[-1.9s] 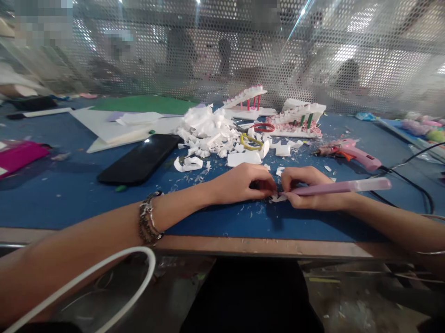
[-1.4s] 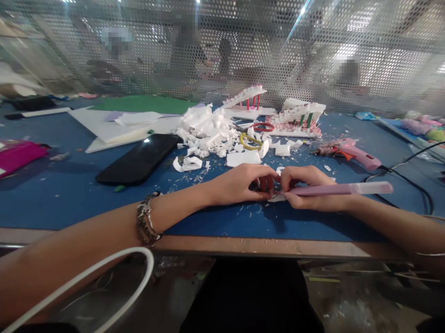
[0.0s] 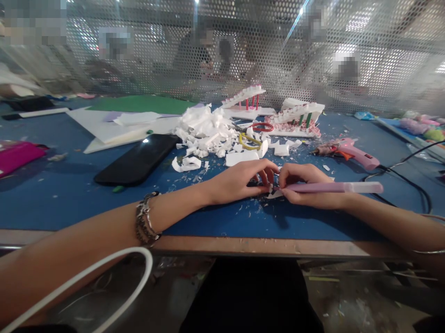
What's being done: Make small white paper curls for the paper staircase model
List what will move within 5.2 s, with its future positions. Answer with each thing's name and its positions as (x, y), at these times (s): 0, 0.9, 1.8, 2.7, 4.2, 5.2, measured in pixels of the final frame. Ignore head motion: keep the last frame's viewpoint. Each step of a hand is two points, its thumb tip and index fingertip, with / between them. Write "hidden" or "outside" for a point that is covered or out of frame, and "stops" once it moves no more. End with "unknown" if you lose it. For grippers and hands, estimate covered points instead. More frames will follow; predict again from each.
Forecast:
pink pen-style craft knife: (331, 188) (328, 185) (330, 186) (327, 187) (335, 176) (280, 187)
small white paper cutout: (272, 193) (272, 194) (271, 193) (271, 193) (272, 193) (266, 183)
right hand: (283, 194)/(285, 191) (282, 191)/(285, 188) (283, 191)/(285, 190) (282, 193)/(284, 191) (288, 169)/(291, 167) (326, 152)/(323, 153)

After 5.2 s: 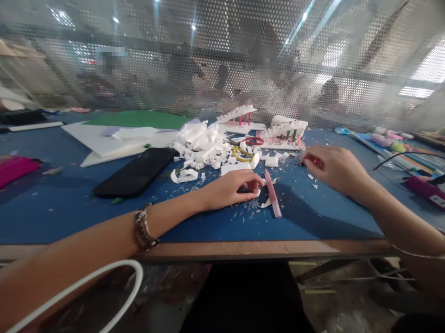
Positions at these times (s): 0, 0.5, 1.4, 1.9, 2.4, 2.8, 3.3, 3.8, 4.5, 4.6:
pink hot glue gun: (303, 155) (326, 160) (328, 147) (324, 124) (312, 117) (308, 120) (306, 123) stops
small white paper cutout: (258, 191) (258, 173) (262, 149) (264, 140) (259, 146) (271, 139) stops
red-handled pliers: (251, 141) (251, 141) (250, 141) (254, 159) stops
left hand: (258, 195)/(263, 189) (259, 170)/(259, 172) (253, 139)/(252, 142) (266, 136)/(265, 140) (259, 141)/(257, 146) (271, 140)/(272, 139) stops
right hand: (308, 163)/(306, 164) (331, 167)/(343, 170) (332, 156)/(335, 159) (322, 139)/(331, 140) (310, 133)/(319, 131) (307, 137)/(318, 126) (307, 139)/(314, 128) stops

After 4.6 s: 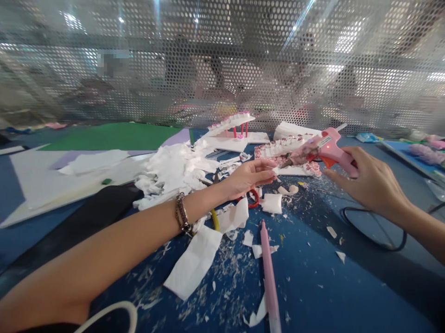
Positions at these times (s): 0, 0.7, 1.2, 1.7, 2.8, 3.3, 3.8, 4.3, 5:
pink hot glue gun: (325, 149) (361, 189) (370, 196) stops
paper staircase model with green pillars: (284, 154) (284, 154) (305, 154) (305, 153) (303, 155) (302, 155) (301, 155) (301, 156) (289, 146)
left hand: (274, 174)/(274, 167) (279, 171)/(276, 167) (293, 163)/(294, 156) (301, 166)/(299, 166) (298, 166)/(296, 165) (291, 169)/(302, 170) unknown
right hand: (324, 172)/(338, 155) (368, 197)/(374, 195) (316, 150)/(307, 127) (311, 151)/(298, 140) (310, 153)/(298, 142) (311, 153)/(298, 141) (309, 153)/(298, 141) (308, 155)/(299, 143) (300, 143)/(302, 123)

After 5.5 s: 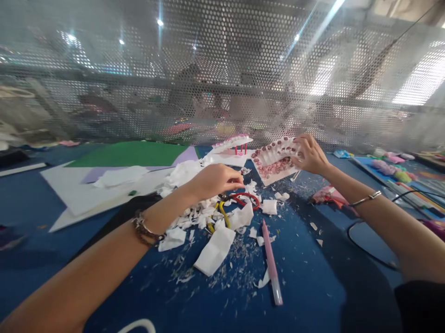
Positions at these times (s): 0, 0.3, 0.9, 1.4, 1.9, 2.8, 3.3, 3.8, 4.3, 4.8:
paper staircase model with green pillars: (277, 159) (275, 151) (263, 163) (264, 160) (266, 159) (265, 155) (275, 152) (294, 165) (285, 171) (293, 171)
long white paper strip: (241, 216) (241, 216) (241, 216) (241, 216) (241, 216) (241, 216) (241, 216) (241, 216) (245, 212) (260, 209)
left hand: (243, 187)/(239, 188) (246, 174)/(240, 161) (249, 174)/(248, 179) (245, 167)/(250, 174) (245, 168)/(248, 177) (240, 168)/(231, 178) (236, 169)/(231, 175) (236, 176)/(238, 178) (252, 206)/(246, 204) (263, 205)/(269, 195)
right hand: (293, 158)/(292, 143) (291, 152)/(294, 135) (284, 160)/(285, 133) (286, 156)/(287, 130) (288, 156)/(288, 132) (285, 159)/(289, 130) (295, 152)/(302, 126) (299, 155)/(300, 148) (283, 169)/(280, 155) (267, 207)/(267, 206)

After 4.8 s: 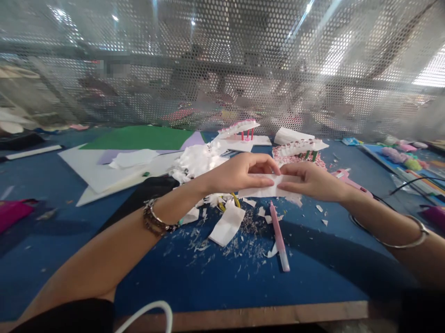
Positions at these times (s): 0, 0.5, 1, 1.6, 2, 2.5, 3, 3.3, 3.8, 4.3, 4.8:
long white paper strip: (270, 189) (324, 203) (298, 179) (324, 139) (314, 210) (303, 223) (316, 225) (333, 221) (333, 222) (329, 222) (322, 231)
left hand: (274, 183)/(280, 175) (298, 206)/(297, 188) (287, 171)/(289, 167) (276, 158)/(274, 172) (271, 175)/(275, 153) (298, 241)/(307, 216) (304, 232)/(298, 233) (307, 249)/(301, 245) (307, 241)/(300, 242) (304, 237)/(297, 237) (302, 237)/(302, 238)
right hand: (277, 186)/(276, 186) (329, 201)/(325, 200) (306, 192)/(312, 196) (322, 158)/(325, 167) (332, 206)/(319, 202) (315, 230)/(316, 232) (324, 232)/(320, 232) (310, 250)/(314, 247) (311, 243)/(312, 246) (316, 237)/(316, 242) (319, 204)/(321, 212)

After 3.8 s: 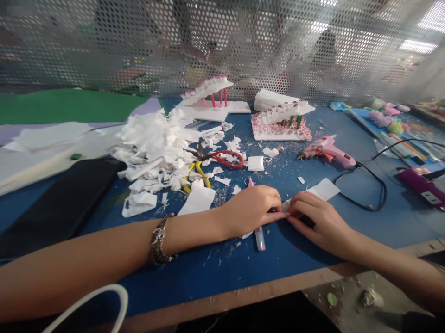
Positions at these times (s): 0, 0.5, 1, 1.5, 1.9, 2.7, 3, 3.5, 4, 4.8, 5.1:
long white paper strip: (314, 194) (310, 195) (302, 205) (298, 208) stops
left hand: (285, 217)/(279, 218) (284, 212)/(276, 214) (281, 213)/(281, 213) (284, 223)/(280, 215) (287, 221)/(282, 211) (279, 216)/(278, 214) (278, 215)/(278, 215) (277, 218)/(278, 215) (278, 216)/(281, 215) (277, 210)/(272, 214) (280, 211)/(273, 213)
right hand: (290, 218)/(292, 221) (296, 211)/(296, 216) (300, 177)/(302, 185) (292, 179)/(293, 188) (293, 182)/(297, 188) (292, 192)/(295, 197) (295, 191)/(296, 195) (297, 190)/(295, 195) (297, 188)/(295, 194) (304, 183)/(304, 191) (300, 186)/(305, 198)

